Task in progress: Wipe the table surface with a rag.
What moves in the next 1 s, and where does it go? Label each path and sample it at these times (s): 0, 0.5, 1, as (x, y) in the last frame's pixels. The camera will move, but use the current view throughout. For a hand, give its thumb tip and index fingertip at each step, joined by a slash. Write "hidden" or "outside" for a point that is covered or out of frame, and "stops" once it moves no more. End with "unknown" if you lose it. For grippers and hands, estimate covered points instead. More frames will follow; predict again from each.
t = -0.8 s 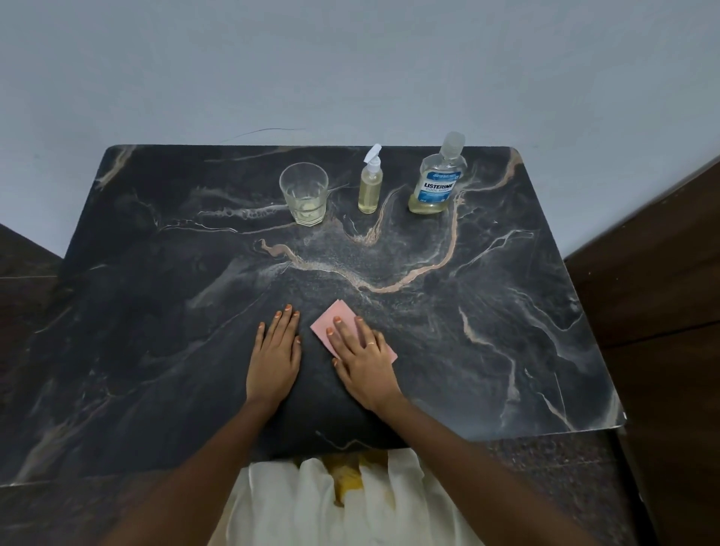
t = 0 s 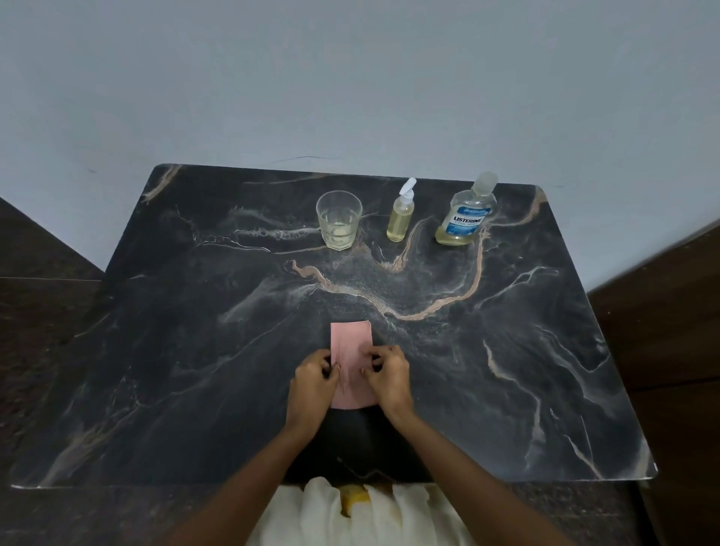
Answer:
pink folded rag: (352, 365) (297, 277) (287, 234)
left hand: (335, 365)/(335, 363) (277, 277)/(278, 272) (268, 231)/(271, 228)
right hand: (367, 370)/(365, 351) (314, 280)/(309, 277) (302, 239)/(299, 236)

